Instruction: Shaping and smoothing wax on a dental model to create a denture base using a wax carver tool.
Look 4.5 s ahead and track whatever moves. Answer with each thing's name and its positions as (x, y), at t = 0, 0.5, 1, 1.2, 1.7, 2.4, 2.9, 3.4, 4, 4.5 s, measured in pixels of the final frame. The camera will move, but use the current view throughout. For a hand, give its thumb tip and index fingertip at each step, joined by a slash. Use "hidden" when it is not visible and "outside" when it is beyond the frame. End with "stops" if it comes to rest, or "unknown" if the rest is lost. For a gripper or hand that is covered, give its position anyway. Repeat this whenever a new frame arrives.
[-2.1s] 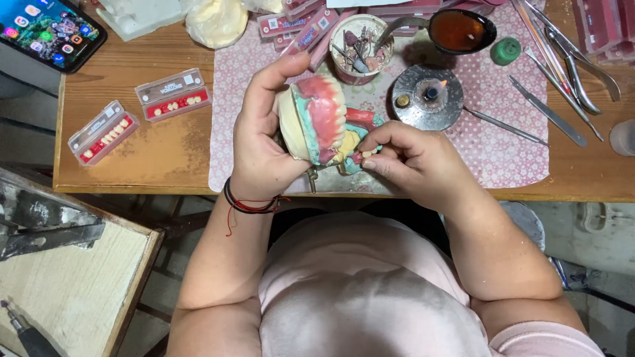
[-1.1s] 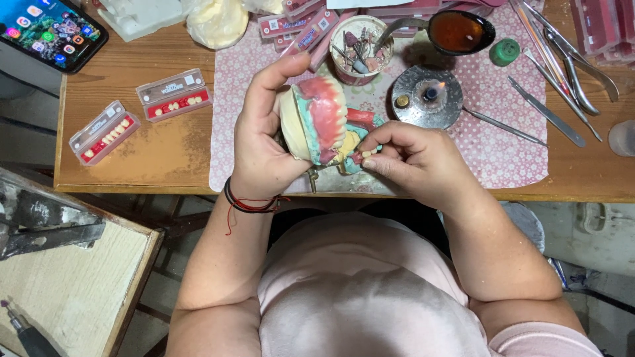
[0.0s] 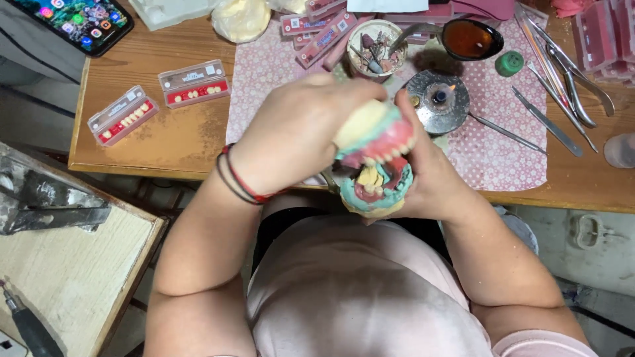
dental model with wax dentures on hinged articulator: (374, 159) (390, 161) (397, 157) (400, 153) (401, 153) (401, 154) (400, 153) (399, 152) (394, 156) (379, 165)
left hand: (348, 140)/(380, 99) (364, 120)/(367, 120) (362, 115)/(371, 117) (348, 130)/(397, 96) (384, 144)/(401, 97) (389, 148)/(402, 101) (387, 145)/(401, 98) (375, 140)/(399, 95) (370, 144)/(394, 101) (353, 146)/(383, 109)
right hand: (369, 219)/(409, 96) (386, 221)/(400, 100) (394, 219)/(406, 101) (394, 214)/(411, 98) (381, 215)/(411, 100) (380, 215)/(410, 102) (382, 212)/(411, 99) (383, 211)/(414, 98) (377, 213)/(411, 98) (363, 201)/(405, 112)

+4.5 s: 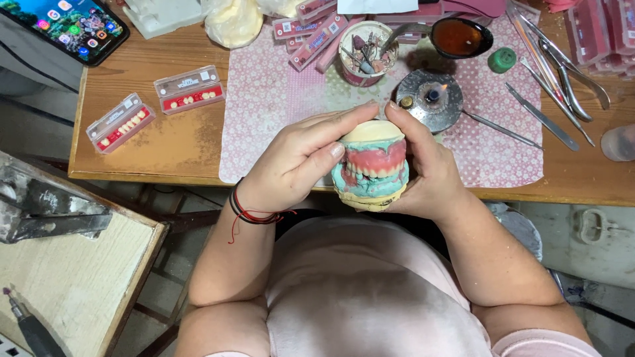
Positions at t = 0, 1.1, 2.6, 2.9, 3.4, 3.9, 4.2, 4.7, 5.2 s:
dental model with wax dentures on hinged articulator: (371, 165) (367, 169) (366, 145) (341, 113) (338, 118) (337, 118) (337, 118) (334, 115) (332, 114)
left hand: (342, 147)/(371, 109) (343, 154)/(371, 118) (336, 123)/(369, 83) (339, 92)/(328, 41) (328, 103)/(318, 60) (339, 105)/(317, 59) (341, 106)/(317, 59) (334, 103)/(314, 55) (329, 98)/(311, 51)
right hand: (358, 201)/(395, 112) (353, 200)/(387, 118) (373, 208)/(375, 104) (364, 177)/(379, 118) (354, 162)/(357, 150) (354, 159)/(355, 151) (354, 159)/(355, 150) (353, 161)/(355, 149) (362, 162)/(361, 146)

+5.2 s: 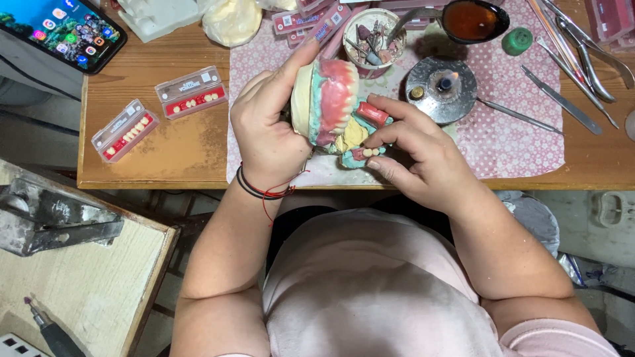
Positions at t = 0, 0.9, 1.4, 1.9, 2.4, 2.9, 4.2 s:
left hand: (333, 96)/(312, 47) (335, 94)/(314, 45) (338, 94)/(314, 45) (336, 93)/(309, 42) (344, 103)/(315, 49) stops
right hand: (371, 160)/(368, 143) (373, 156)/(371, 146) (374, 154)/(372, 145) (373, 158)/(379, 143) (370, 161)/(379, 148) stops

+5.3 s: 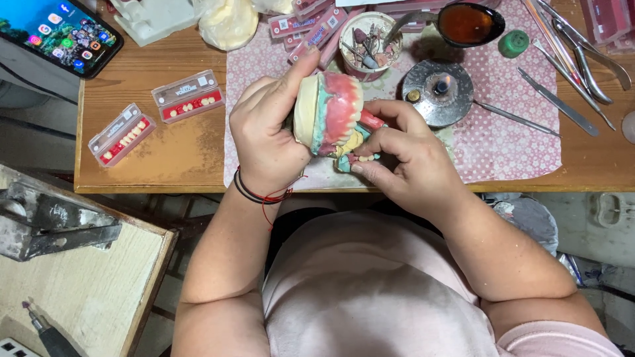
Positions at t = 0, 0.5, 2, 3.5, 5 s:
dental model with wax dentures on hinged articulator: (336, 120) (335, 120) (332, 129) (390, 160) (387, 159)
left hand: (340, 107)/(313, 56) (333, 103)/(312, 57) (336, 107)/(301, 50) (369, 152)/(386, 101) (354, 153)/(380, 103)
right hand: (354, 165)/(358, 154) (353, 172)/(358, 144) (361, 201)/(384, 96) (377, 221)/(412, 109) (369, 218)/(418, 109)

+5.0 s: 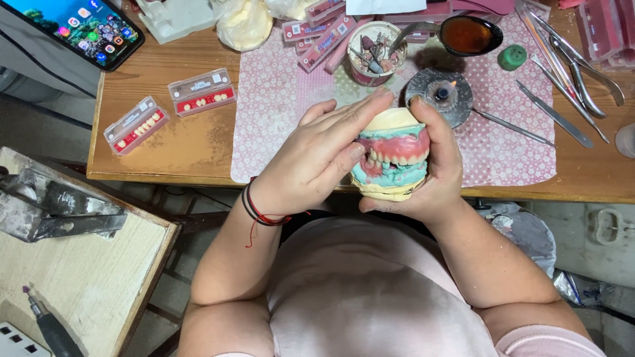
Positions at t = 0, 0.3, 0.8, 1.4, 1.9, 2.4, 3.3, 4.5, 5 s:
dental model with wax dentures on hinged articulator: (391, 154) (388, 154) (393, 153) (408, 158) (406, 149) (387, 159) (363, 109) (362, 110) (357, 108)
left hand: (360, 145)/(386, 100) (361, 146)/(382, 100) (353, 152)/(376, 100) (385, 192)/(362, 159) (387, 181)/(352, 164) (338, 165)/(362, 93) (324, 106)/(346, 57) (324, 103)/(345, 58) (322, 99)/(335, 53)
right hand: (371, 211)/(421, 109) (367, 209)/(416, 111) (387, 213)/(414, 105) (437, 205)/(410, 94) (436, 189)/(403, 98) (400, 203)/(407, 95) (370, 155)/(374, 138) (370, 148)/(373, 140) (368, 160)/(383, 109)

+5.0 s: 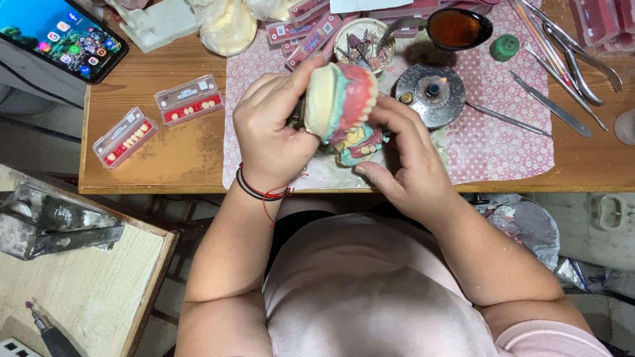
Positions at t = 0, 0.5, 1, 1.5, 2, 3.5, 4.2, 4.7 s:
dental model with wax dentures on hinged articulator: (345, 113) (361, 137) (374, 156) (379, 163) (387, 161) (400, 167) (367, 137) (367, 142)
thin metal wax carver: (508, 120) (508, 120) (508, 120) (508, 120) (508, 120) (508, 120) (494, 124) (530, 119)
left hand: (308, 105)/(318, 59) (309, 122)/(353, 55) (331, 133)/(387, 81) (329, 137)/(397, 87) (364, 156)/(387, 99) (388, 211)/(350, 177) (361, 173)/(321, 163) (361, 178)/(316, 167)
right hand: (359, 166)/(372, 112) (368, 204)/(403, 92) (376, 213)/(392, 113) (379, 224)/(412, 113) (377, 217)/(415, 111) (426, 226)/(410, 109) (520, 132)/(507, 136) (546, 151)/(528, 134)

